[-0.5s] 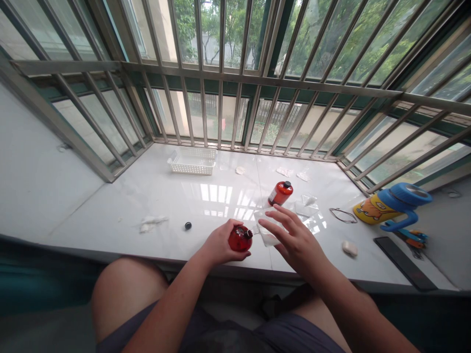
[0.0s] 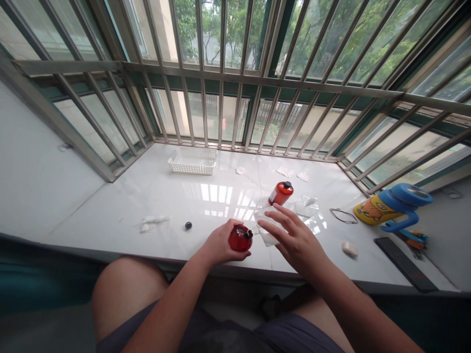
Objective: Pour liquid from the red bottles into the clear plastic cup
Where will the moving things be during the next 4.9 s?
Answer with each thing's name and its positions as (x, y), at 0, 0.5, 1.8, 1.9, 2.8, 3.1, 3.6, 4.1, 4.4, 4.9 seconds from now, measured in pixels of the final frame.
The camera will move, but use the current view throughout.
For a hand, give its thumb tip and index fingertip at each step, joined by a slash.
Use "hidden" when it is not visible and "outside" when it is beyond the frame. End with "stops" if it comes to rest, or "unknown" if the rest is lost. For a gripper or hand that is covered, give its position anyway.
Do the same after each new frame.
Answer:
red bottle: (240, 240) (239, 239) (239, 239) (239, 239) (238, 239) (238, 239) (237, 239) (228, 233) stops
clear square plastic bottle: (269, 230) (266, 228) (260, 221) (260, 221) (256, 218) (254, 218) (252, 220) (259, 233) (262, 233) (273, 234)
left hand: (249, 257)/(243, 225) (249, 257)/(243, 226) (248, 256)/(243, 226) (248, 256)/(243, 226) (248, 256)/(243, 226) (248, 256)/(243, 227) (247, 256)/(242, 226) (241, 249)/(229, 220) (228, 258)/(216, 213) (189, 226)/(191, 221)
right hand: (280, 231)/(259, 223) (279, 230)/(256, 224) (268, 232)/(252, 228) (268, 233)/(252, 229) (268, 231)/(249, 229) (268, 230)/(248, 228) (265, 234)/(247, 230) (256, 240)/(270, 222) (256, 238)/(268, 220) (266, 242)/(279, 225)

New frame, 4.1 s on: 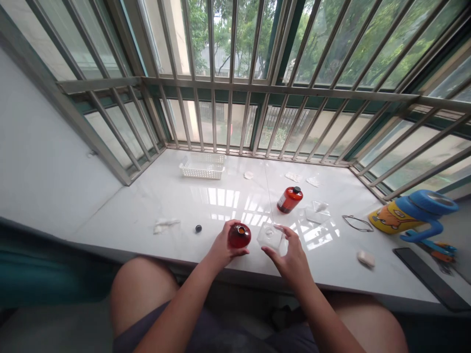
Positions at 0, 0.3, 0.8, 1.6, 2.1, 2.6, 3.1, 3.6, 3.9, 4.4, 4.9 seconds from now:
red bottle: (238, 236) (241, 236) (241, 236) (241, 236) (246, 235) (252, 234) (257, 235) (269, 236) (282, 239) stops
clear square plastic bottle: (270, 237) (273, 237) (284, 239) stops
small black cap: (198, 228) (198, 228) (199, 226) (275, 255) (244, 229) (250, 228) (243, 230) stops
white pump head: (168, 223) (168, 223) (168, 223) (168, 223) (168, 223) (168, 223) (168, 223) (168, 223) (171, 222) (175, 220) (186, 214)
left hand: (251, 253)/(239, 224) (238, 262)/(226, 217) (200, 228)/(202, 224) (255, 270)/(241, 236) (248, 244)/(240, 217) (253, 243)/(241, 218) (252, 244)/(241, 218) (253, 253)/(240, 216) (190, 223)/(189, 211) (175, 223)/(176, 217) (193, 211)/(190, 208)
right hand: (266, 244)/(280, 227) (265, 243)/(277, 225) (276, 247)/(289, 230) (263, 259)/(266, 245) (241, 234)/(237, 225) (252, 242)/(254, 227) (254, 243)/(258, 235) (263, 253)/(267, 243) (274, 265)/(273, 257) (273, 269)/(271, 262) (274, 270)/(271, 262)

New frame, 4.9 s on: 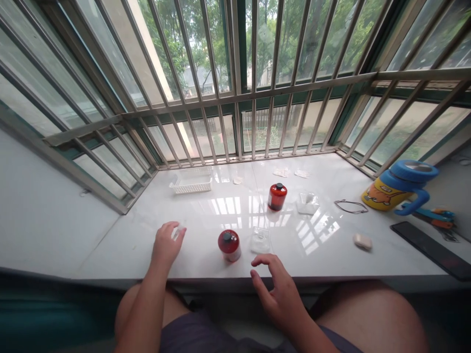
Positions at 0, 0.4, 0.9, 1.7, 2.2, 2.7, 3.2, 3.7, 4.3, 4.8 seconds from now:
red bottle: (230, 245) (230, 245) (230, 245) (230, 245) (230, 245) (230, 245) (230, 245) (247, 229) (281, 229) (281, 229)
red bottle: (277, 197) (277, 197) (277, 197) (277, 197) (277, 197) (277, 197) (277, 197) (277, 197) (277, 192) (245, 201)
clear square plastic bottle: (259, 241) (259, 241) (263, 243) (267, 245) (266, 245) (267, 244) (289, 241) (313, 234) stops
clear square plastic bottle: (307, 205) (307, 205) (307, 205) (307, 205) (307, 205) (307, 205) (307, 205) (307, 205) (307, 205) (298, 201)
small black cap: (227, 237) (227, 237) (227, 237) (227, 237) (227, 237) (227, 237) (238, 229) (247, 223) (285, 218) (285, 218)
small black cap: (279, 185) (279, 185) (279, 185) (279, 185) (279, 185) (279, 185) (279, 185) (279, 185) (278, 186) (244, 193)
white pump head: (177, 232) (269, 268) (273, 232) (267, 239) (266, 240) (267, 240) (292, 233) (318, 225) stops
white pump head: (311, 198) (311, 198) (311, 198) (311, 198) (311, 198) (311, 198) (311, 198) (311, 198) (311, 198) (300, 192)
left hand: (183, 228)/(181, 225) (258, 275)/(266, 260) (270, 254)/(259, 224) (276, 256)/(260, 224) (275, 256)/(261, 225) (274, 254)/(261, 226) (259, 260)/(246, 233) (260, 236)/(245, 219) (290, 192)/(273, 175) (252, 202)/(249, 194)
right hand: (258, 272)/(255, 265) (263, 274)/(262, 260) (273, 233)/(274, 228) (280, 253)/(286, 238) (276, 253)/(283, 235) (274, 250)/(285, 237) (289, 236)/(301, 223) (324, 228)/(345, 212) (322, 206)/(325, 194) (298, 192)/(300, 191)

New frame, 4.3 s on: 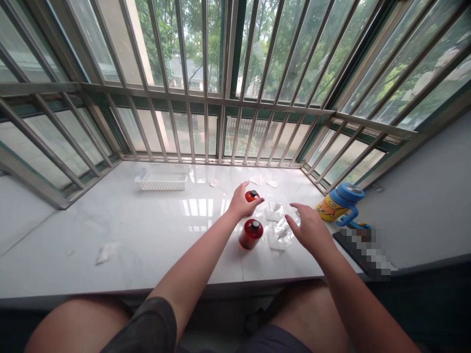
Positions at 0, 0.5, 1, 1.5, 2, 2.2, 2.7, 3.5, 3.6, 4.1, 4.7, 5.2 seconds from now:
red bottle: (251, 234) (251, 234) (251, 234) (245, 212) (244, 204) stops
red bottle: (252, 199) (220, 205) (162, 223) (158, 226) (159, 227) (164, 229) (177, 233) (186, 232) stops
clear square plastic bottle: (278, 238) (278, 238) (278, 238) (278, 238) (274, 226) (274, 222) (273, 212) stops
clear square plastic bottle: (274, 212) (268, 209) (215, 229) (215, 229) (215, 229) (215, 229) (211, 229) (233, 250) stops
small black cap: (255, 225) (255, 225) (251, 213) (248, 203) (247, 193) stops
small black cap: (253, 193) (220, 197) (156, 213) (152, 216) (153, 217) (159, 220) (174, 224) (183, 223) stops
white pump head: (278, 206) (271, 201) (214, 223) (214, 223) (214, 223) (214, 223) (211, 225) (235, 243) (235, 243) (234, 243) (231, 243) (230, 243)
left hand: (263, 200)/(249, 183) (227, 206)/(224, 199) (170, 216)/(164, 210) (167, 219)/(160, 212) (168, 220)/(162, 213) (173, 222)/(168, 215) (187, 228)/(182, 221) (194, 227)/(182, 219) (195, 227)/(185, 217) stops
right hand: (287, 215)/(291, 205) (269, 201)/(271, 200) (233, 231)/(230, 211) (253, 221)/(247, 196) (278, 232)/(271, 213) (270, 215)/(269, 200) (205, 229)/(209, 219) (234, 245)/(241, 243) (234, 245)/(241, 243) (234, 244)/(235, 243) (223, 254)/(236, 238) (222, 256)/(234, 238)

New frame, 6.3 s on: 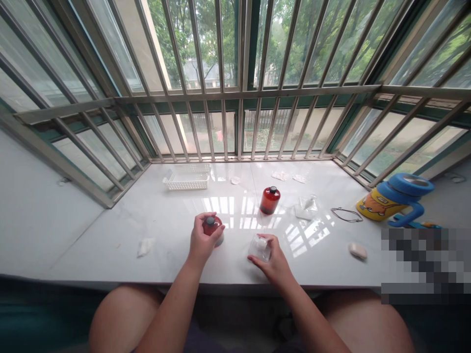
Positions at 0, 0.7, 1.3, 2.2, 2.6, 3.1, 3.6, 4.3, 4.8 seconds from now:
red bottle: (213, 230) (213, 230) (213, 230) (213, 230) (213, 230) (213, 230) (213, 230) (213, 230) (223, 234)
small black cap: (210, 221) (211, 219) (181, 234) (182, 239) stops
white pump head: (259, 242) (259, 242) (259, 242) (259, 242) (257, 237) (239, 245) (154, 246) stops
left hand: (222, 225)/(212, 216) (214, 221)/(214, 215) (191, 235)/(184, 235) (266, 257)/(262, 239) (261, 240)/(257, 234) (242, 251)/(236, 237) (154, 246)/(157, 238) (194, 233)/(189, 220) (232, 240)/(229, 223)

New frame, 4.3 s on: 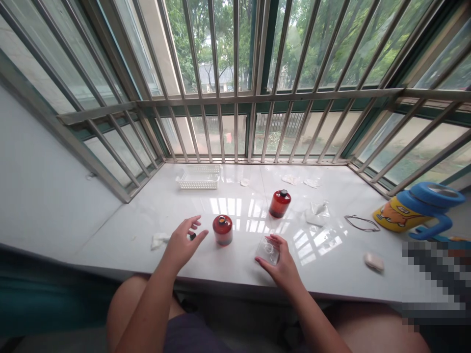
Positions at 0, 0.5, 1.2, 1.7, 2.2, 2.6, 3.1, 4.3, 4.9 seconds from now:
red bottle: (223, 229) (233, 233) (231, 245) (282, 287) (313, 276) (297, 264) (288, 255) (285, 244) (283, 241)
clear square plastic bottle: (268, 251) (270, 251) (271, 253) (271, 253) (269, 250) (256, 250) (254, 254) (253, 260) (252, 260)
left hand: (205, 230)/(200, 217) (241, 240)/(239, 223) (241, 251)/(236, 232) (312, 335)/(284, 263) (278, 261)/(267, 238) (253, 262)/(245, 230) (259, 266)/(254, 240) (262, 275)/(252, 242) (260, 275)/(252, 242)
right hand: (259, 257)/(272, 237) (258, 255)/(270, 237) (259, 264)/(274, 244) (269, 297)/(288, 267) (296, 280)/(320, 262) (285, 268)/(303, 250) (275, 262)/(293, 244) (290, 247)/(275, 231) (290, 245)/(273, 231)

